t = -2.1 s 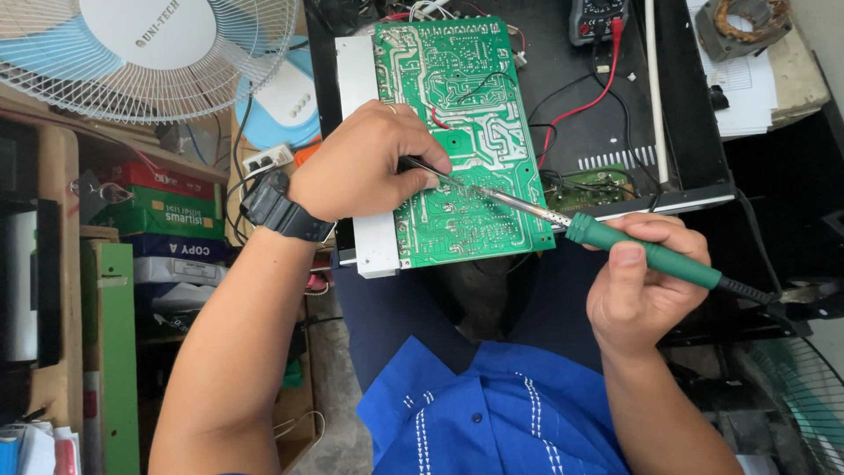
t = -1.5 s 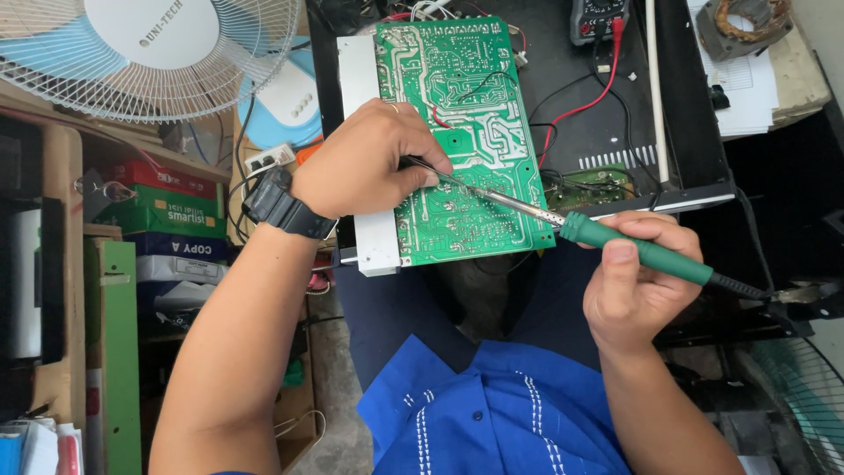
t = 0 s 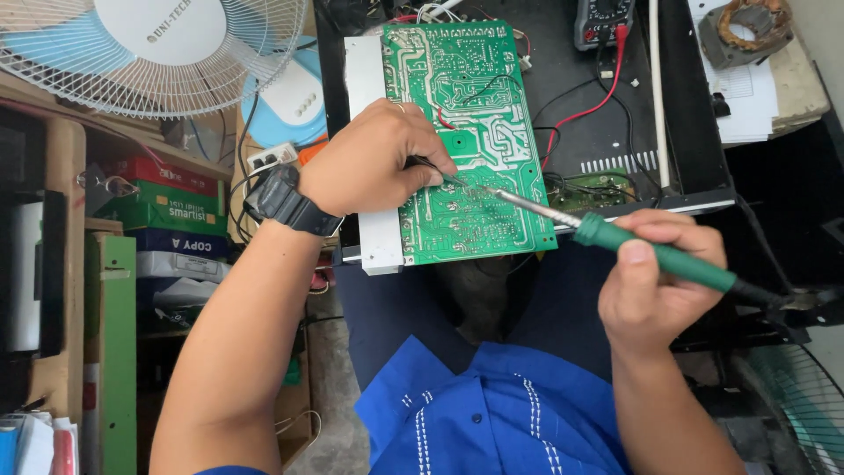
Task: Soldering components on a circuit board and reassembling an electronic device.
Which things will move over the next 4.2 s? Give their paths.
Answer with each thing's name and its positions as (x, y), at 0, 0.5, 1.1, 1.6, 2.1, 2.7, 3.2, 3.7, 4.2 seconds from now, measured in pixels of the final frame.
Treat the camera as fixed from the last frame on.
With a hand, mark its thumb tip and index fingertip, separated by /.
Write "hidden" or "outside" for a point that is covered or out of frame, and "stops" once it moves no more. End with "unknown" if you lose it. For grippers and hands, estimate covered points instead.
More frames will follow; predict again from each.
green-handled soldering iron: (607, 235) (607, 211) (602, 214) (603, 215) (603, 215) (603, 217) (602, 218) (600, 222) (606, 232)
right hand: (637, 242)/(653, 235) (637, 208)/(645, 204) (632, 209)/(638, 206) (629, 212)/(637, 210) (630, 211)/(639, 209) (630, 213)/(637, 211) (629, 213)/(639, 210) (626, 224)/(640, 219) (635, 237)/(650, 233)

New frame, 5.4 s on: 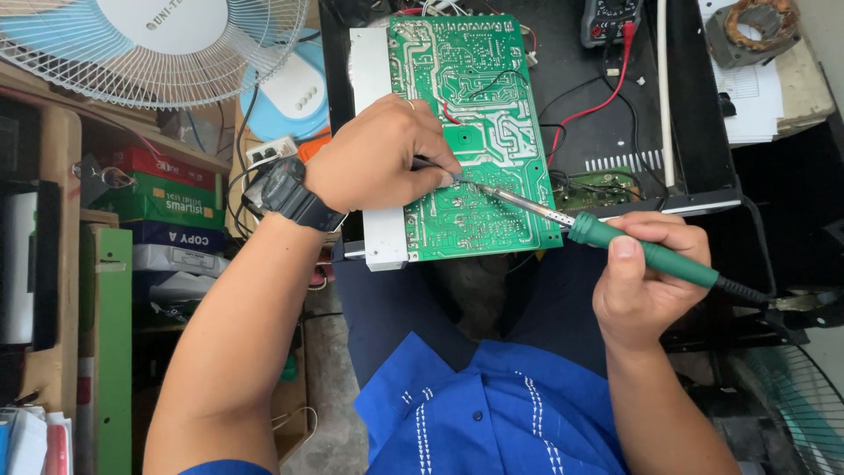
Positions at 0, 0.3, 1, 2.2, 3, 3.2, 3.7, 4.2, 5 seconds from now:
green-handled soldering iron: (597, 235) (597, 232) (633, 222) (623, 224) (618, 224) stops
right hand: (625, 238)/(639, 234) (625, 234)/(638, 231) (668, 226)/(680, 224) (657, 224)/(666, 221) (649, 222)/(660, 219) (644, 220)/(650, 216) (648, 216)/(652, 214) stops

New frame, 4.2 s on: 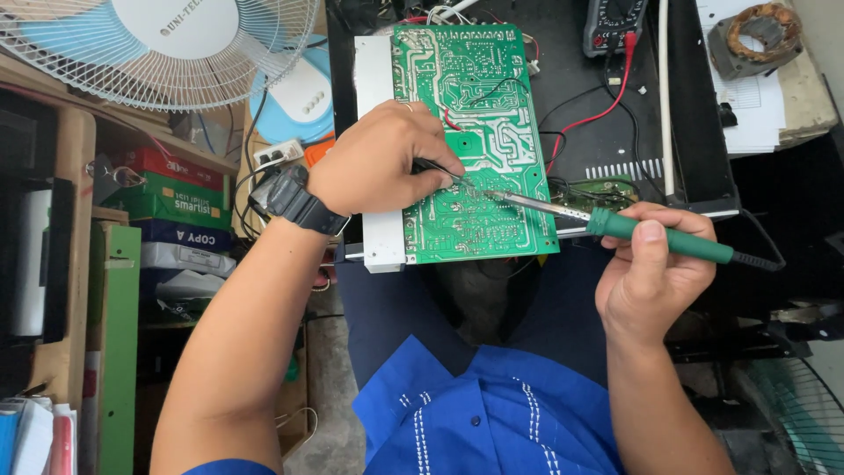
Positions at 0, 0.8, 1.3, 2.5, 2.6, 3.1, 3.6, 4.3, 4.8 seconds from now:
green-handled soldering iron: (616, 226) (616, 226) (612, 223) (607, 210) stops
right hand: (648, 223)/(652, 221) (650, 222)/(651, 221) (644, 220)/(649, 218) (634, 205)/(642, 202) (631, 208)/(642, 203) (633, 207)/(640, 201) (632, 206)/(641, 202) (628, 218)/(639, 205) (632, 217)/(640, 203)

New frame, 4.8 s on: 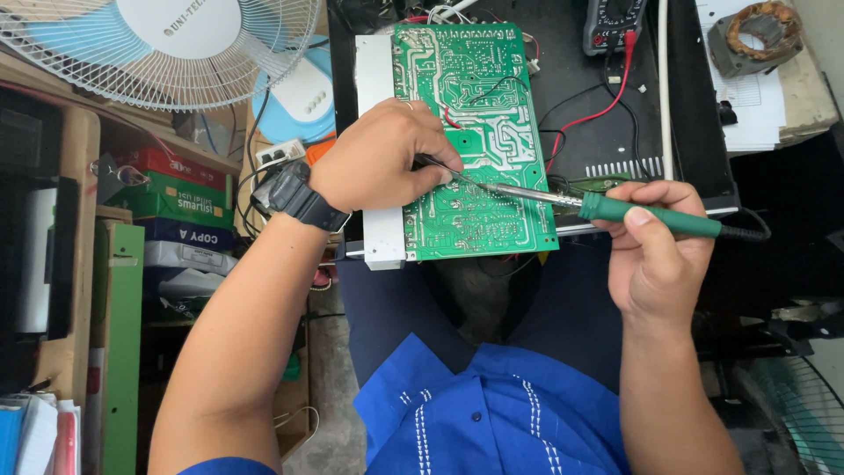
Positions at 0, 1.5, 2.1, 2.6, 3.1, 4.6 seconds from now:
right hand: (632, 214)/(640, 200) (662, 206)/(664, 202) (659, 204)/(663, 203) (658, 204)/(660, 203) (653, 203)/(656, 204) (644, 202)/(647, 201)

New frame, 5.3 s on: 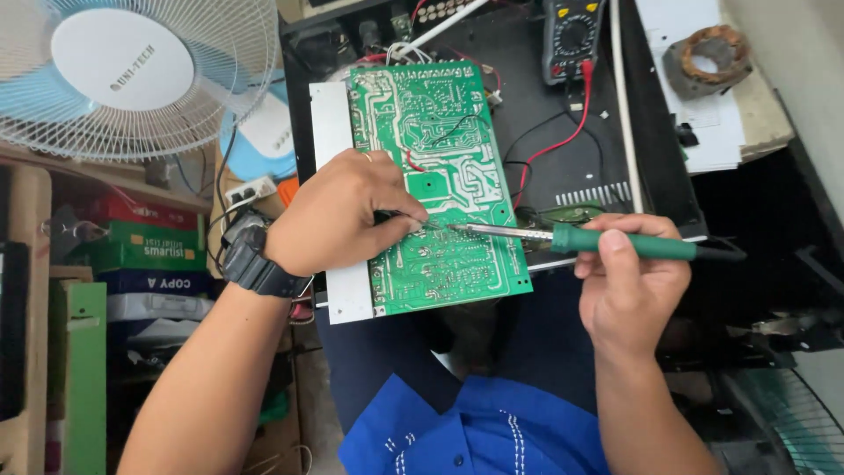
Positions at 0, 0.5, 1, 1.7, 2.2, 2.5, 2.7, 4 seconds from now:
green-handled soldering iron: (579, 239) (578, 237) (575, 237) outside outside outside (826, 16) (767, 65)
metal tweezers: (392, 214) (390, 213) (388, 214) (397, 201) (400, 200) (399, 202) (397, 200) (450, 238)
left hand: (411, 223)/(421, 223) (413, 218)/(423, 221) (409, 219)/(421, 221) (432, 213)/(437, 198) (427, 214)/(433, 199) (421, 213)/(428, 198) (419, 210)/(426, 197) (437, 242)/(442, 227)
right hand: (610, 229)/(613, 229) (612, 235)/(618, 229) (612, 233)/(615, 228) outside (814, 13)/(823, 31) (795, 15)/(810, 24) (770, 16)/(792, 22) (452, 245)/(440, 201)

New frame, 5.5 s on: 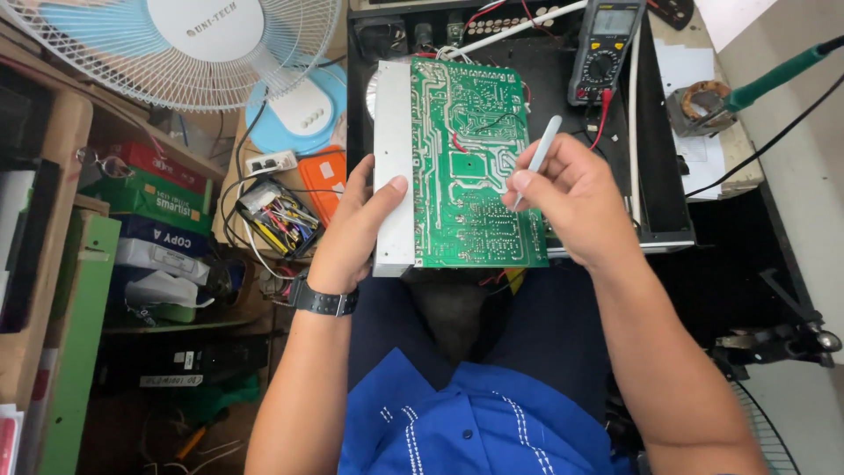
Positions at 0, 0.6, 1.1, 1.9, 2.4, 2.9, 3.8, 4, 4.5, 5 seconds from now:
metal tweezers: (538, 157) (556, 182) (596, 156) (671, 105) (685, 102) (704, 110) (690, 62) (692, 44) (493, 223) (509, 204)
green circuit board with heatsink: (456, 166) (457, 166) (461, 161) (474, 162) (464, 141) (490, 65) (477, 96) (472, 106) (457, 119) (474, 122)
left hand: (409, 175)/(376, 158) (404, 182)/(377, 160) (390, 207)/(364, 148) (362, 150)/(402, 168) (287, 104)/(411, 175) (382, 129)/(414, 117) (394, 187)/(391, 153) (400, 197)/(399, 177) (411, 171)/(408, 166) (406, 183)/(390, 170)
right hand: (517, 175)/(519, 161) (528, 187)/(510, 190) (534, 226)/(503, 224) (645, 93)/(627, 42) (655, 69)/(651, 27) (681, 79)/(685, 40) (653, 51)/(636, 35) (660, 31)/(649, 14) (490, 232)/(471, 160) (501, 203)/(497, 167)

